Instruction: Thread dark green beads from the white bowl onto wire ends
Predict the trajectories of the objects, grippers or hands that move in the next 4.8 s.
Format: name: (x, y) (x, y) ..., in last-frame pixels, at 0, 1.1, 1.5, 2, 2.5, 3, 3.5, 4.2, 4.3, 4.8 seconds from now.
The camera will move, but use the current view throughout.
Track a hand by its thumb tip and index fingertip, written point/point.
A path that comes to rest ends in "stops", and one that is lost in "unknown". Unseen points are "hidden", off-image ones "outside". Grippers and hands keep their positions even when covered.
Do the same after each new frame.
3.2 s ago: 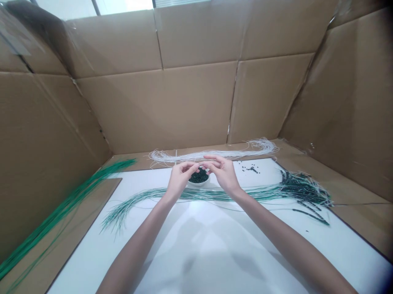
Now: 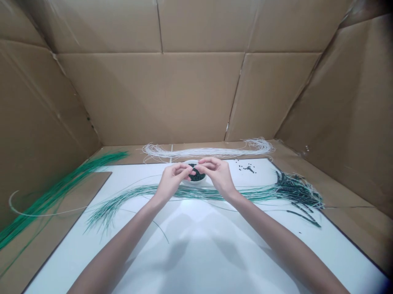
thin white cord: (64, 212) (72, 212) (79, 208) stops
thin green wire: (132, 182) (132, 172) stops
left hand: (194, 169)/(193, 170) (182, 173)/(182, 174) (184, 177)/(187, 177) (186, 178)/(188, 178) (187, 179)/(189, 178) stops
right hand: (197, 167)/(200, 164) (193, 174)/(190, 176) (196, 173)/(192, 173) (194, 175)/(191, 175) (195, 174)/(191, 174) (194, 175)/(190, 175) (194, 175)/(192, 177) stops

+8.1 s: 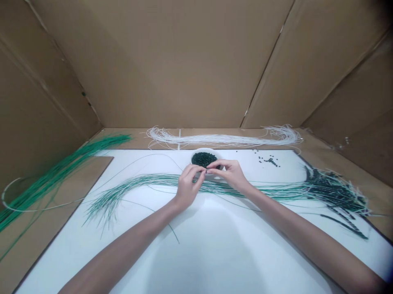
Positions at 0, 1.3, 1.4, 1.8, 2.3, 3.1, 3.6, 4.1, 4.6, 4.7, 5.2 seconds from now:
thin white cord: (61, 205) (61, 205) (61, 205) (60, 205) (60, 205) (60, 205) (60, 205) (63, 205) (69, 203) (72, 202) (74, 203)

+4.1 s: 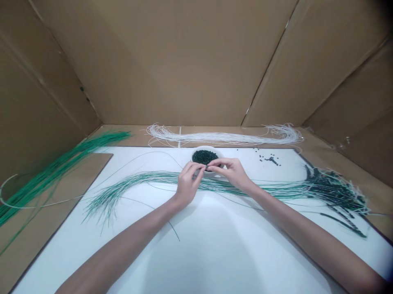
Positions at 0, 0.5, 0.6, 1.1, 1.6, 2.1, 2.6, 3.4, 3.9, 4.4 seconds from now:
thin white cord: (61, 202) (68, 200) (71, 199) (73, 200) (73, 199) (70, 200) (65, 201) stops

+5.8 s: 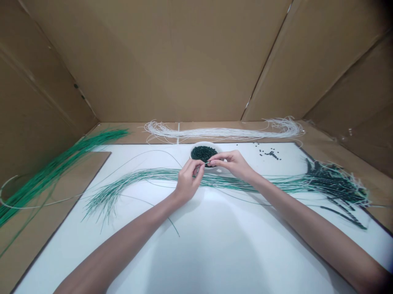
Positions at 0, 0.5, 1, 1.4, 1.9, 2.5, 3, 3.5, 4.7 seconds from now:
right hand: (212, 163)/(208, 163) (212, 163)/(209, 163) (211, 164)/(207, 164) (209, 164)/(208, 167) (209, 155)/(204, 152) (208, 157)/(204, 157) (210, 163)/(207, 160) stops

